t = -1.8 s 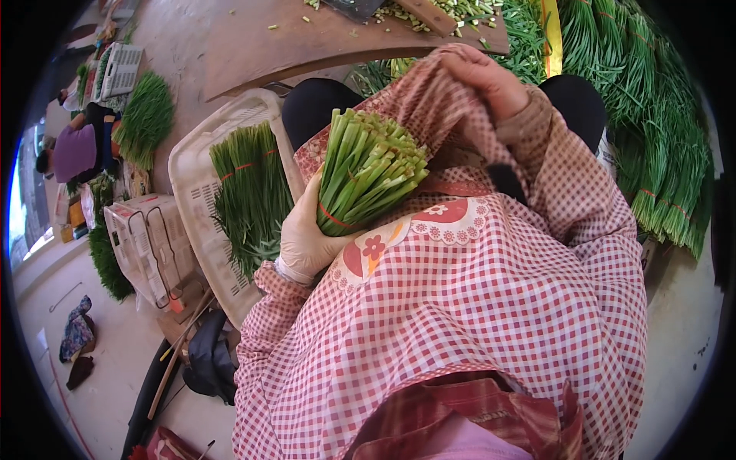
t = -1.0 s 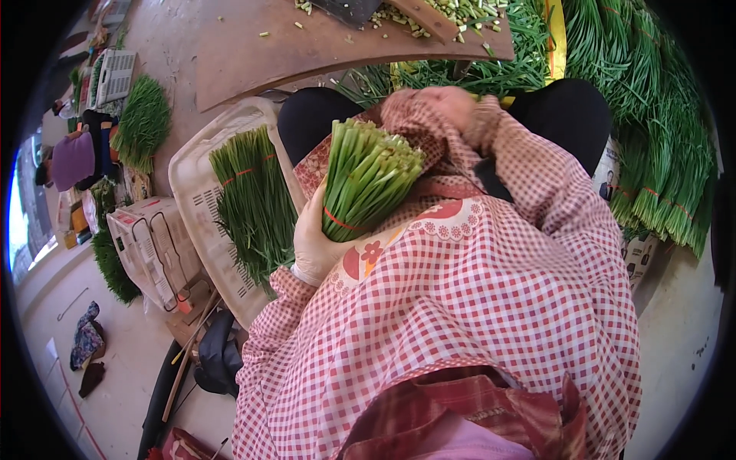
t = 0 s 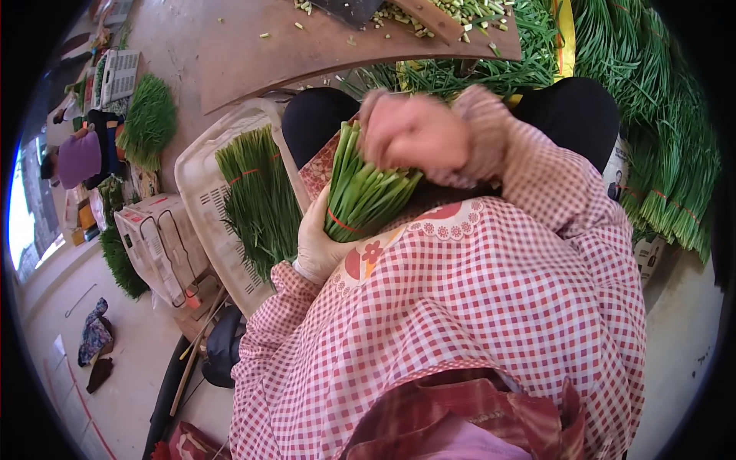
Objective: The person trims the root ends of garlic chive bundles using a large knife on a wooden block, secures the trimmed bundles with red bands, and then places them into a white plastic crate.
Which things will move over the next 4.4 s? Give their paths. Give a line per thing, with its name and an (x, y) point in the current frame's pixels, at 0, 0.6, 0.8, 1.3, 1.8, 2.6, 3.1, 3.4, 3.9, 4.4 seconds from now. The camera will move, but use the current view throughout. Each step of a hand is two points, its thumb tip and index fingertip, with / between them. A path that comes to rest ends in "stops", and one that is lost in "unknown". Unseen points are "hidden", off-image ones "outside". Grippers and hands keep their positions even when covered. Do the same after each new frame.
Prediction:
loose garlic chive leaves: hidden hidden hidden hidden hidden (609, 31) (419, 64) (342, 113) (399, 141) (581, 167)
right hand: (391, 154)/(371, 155) (408, 138)/(393, 137) (395, 99)/(385, 100) (432, 116)/(432, 108) (359, 128)/(358, 127) (639, 42)/(635, 28) (385, 166)/(368, 154) (373, 170)/(364, 161) (419, 124)/(413, 119) (662, 102)/(636, 69)

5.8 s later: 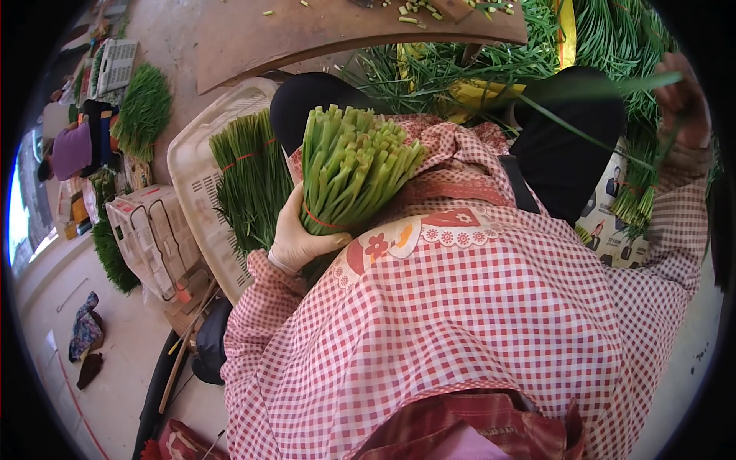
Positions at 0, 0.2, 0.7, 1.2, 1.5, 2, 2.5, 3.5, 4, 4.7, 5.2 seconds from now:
garlic chive bundle with red band: (350, 182) (327, 189) (342, 194) (343, 184) (345, 183) (342, 177) (341, 177) (339, 171) (337, 169) (340, 168) (334, 166)
loose garlic chive leaves: (598, 92) (475, 122) hidden hidden hidden hidden hidden hidden hidden hidden (440, 76)
left hand: (350, 239)/(326, 175) (340, 246)/(308, 185) (348, 231)/(292, 182) (361, 224)/(326, 157) (363, 220)/(325, 159) (355, 222)/(324, 161) (355, 222)/(325, 161) (352, 213)/(325, 160) (350, 215)/(325, 158) (353, 212)/(329, 157) (345, 217)/(320, 157)
right hand: (672, 75)/(666, 77) (526, 61)/(523, 58) (369, 105)/(333, 124) (390, 134)/(364, 112) (382, 143)/(381, 129) (392, 133)/(389, 123) (385, 135)/(368, 117) (379, 136)/(366, 116) (378, 128)/(367, 106) (374, 138)/(362, 125) (481, 28)/(474, 26)

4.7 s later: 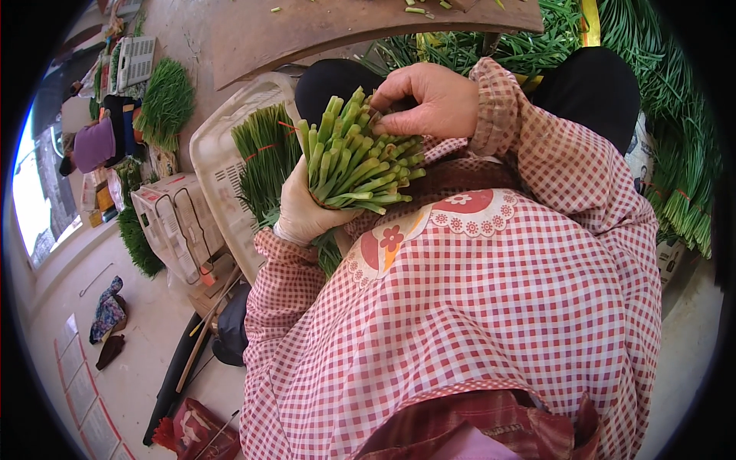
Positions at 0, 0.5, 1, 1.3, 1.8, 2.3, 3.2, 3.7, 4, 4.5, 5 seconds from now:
garlic chive bundle with red band: (352, 162) (346, 160) (348, 142) (342, 140) (351, 139) (355, 135) (353, 136) (360, 135) (364, 127) (353, 137) (355, 135)
loose garlic chive leaves: hidden (445, 69) hidden hidden hidden hidden hidden (494, 67) (616, 125) hidden hidden
left hand: (364, 206)/(341, 151) (356, 211)/(332, 150) (360, 188)/(337, 128) (355, 188)/(339, 126) (365, 186)/(343, 121) (358, 184)/(340, 119) (361, 186)/(348, 119) stops
right hand: (381, 133)/(370, 120) (485, 15)/(478, 13) (427, 128)/(411, 114) (405, 130)/(385, 113) (430, 130)/(432, 114) unknown

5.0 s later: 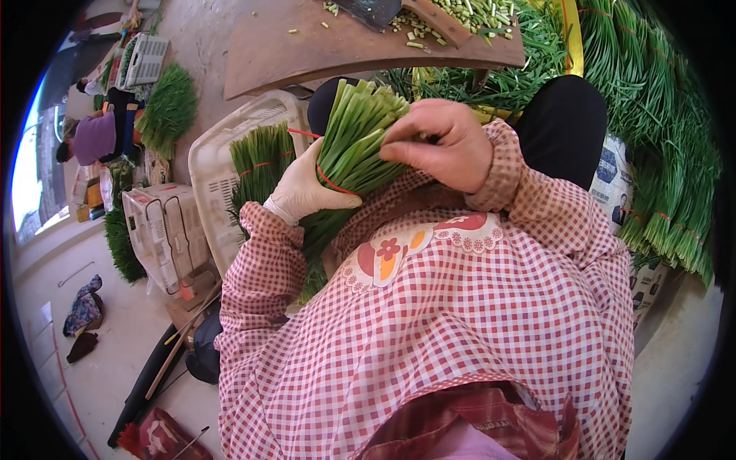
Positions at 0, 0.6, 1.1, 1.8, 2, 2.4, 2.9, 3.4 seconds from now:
garlic chive bundle with red band: (352, 154) (343, 166) (345, 165) (352, 164) (352, 160) (349, 160) (340, 162) (341, 163)
loose garlic chive leaves: hidden (502, 96) hidden hidden hidden (463, 104) (553, 144) hidden
left hand: (359, 200)/(346, 141) (343, 218)/(342, 156) (346, 217)/(345, 155) (349, 217)/(352, 150) (348, 215)/(350, 149) (345, 214)/(350, 146) (334, 214)/(343, 152) (343, 215)/(347, 149)
right hand: (394, 148)/(394, 136) (545, 66)/(526, 55) (399, 142)/(389, 137) (402, 142)/(393, 137) (401, 138)/(395, 133) (524, 82)/(513, 68) (586, 99)/(574, 75) (390, 144)/(380, 129)

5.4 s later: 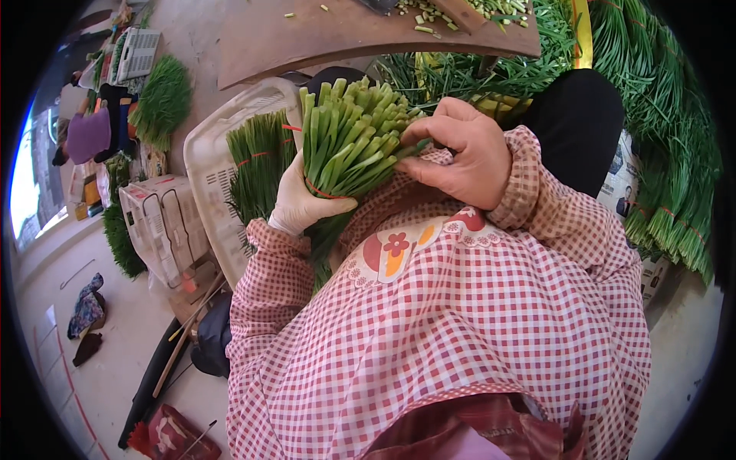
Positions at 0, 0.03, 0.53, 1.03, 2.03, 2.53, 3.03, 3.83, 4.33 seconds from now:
garlic chive bundle with red band: (347, 152) (349, 152) (353, 156) (348, 151) (350, 193) (318, 143) (355, 128) (252, 83) (355, 114)
left hand: (355, 202)/(339, 138) (356, 203)/(339, 139) (361, 206)/(339, 145) (353, 206)/(343, 142) (358, 238)/(331, 172) (322, 164)/(333, 94) (314, 179)/(298, 140) (293, 209)/(290, 132) (347, 219)/(308, 122)
right hand: (409, 163)/(408, 141) (410, 163)/(408, 140) (407, 175)/(403, 155) (488, 114)/(484, 104) (470, 70)/outside (458, 35)/(407, 44) (414, 115)/(382, 119) (358, 138)/(329, 79) (385, 112)/(358, 98)

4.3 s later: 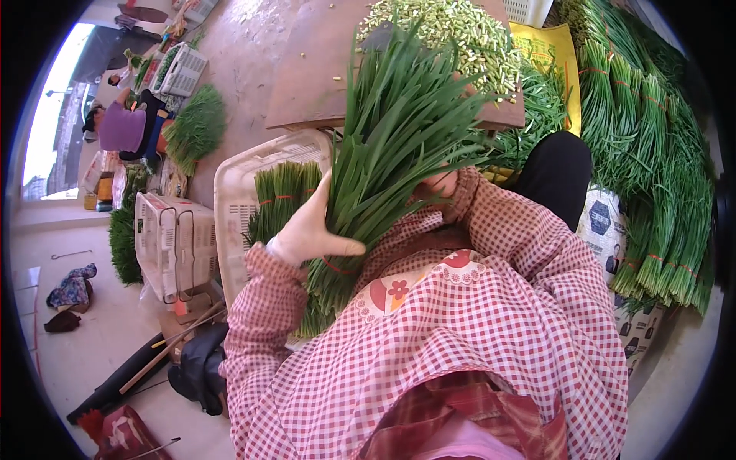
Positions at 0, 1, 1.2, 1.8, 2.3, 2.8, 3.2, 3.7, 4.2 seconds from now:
garlic chive bundle with red band: (379, 167) (364, 191) (360, 189) (395, 192) (373, 246) (368, 235) (326, 155) (399, 178) (393, 195)
left hand: (363, 250)/(341, 167) (333, 181)/(339, 165) (324, 174)/(334, 163) (346, 276)/(343, 209) (353, 268)/(346, 217) (360, 297)/(358, 268) (349, 202)/(321, 160) (425, 246)/(417, 134) (223, 116)/outside
right hand: (402, 169)/(382, 156) (432, 156)/(415, 150) (450, 138)/(420, 142) (506, 151)/(497, 141) (367, 257)/(327, 202) (408, 252)/(370, 201) (413, 202)/(368, 122) (424, 273)/(410, 58) (436, 210)/outside

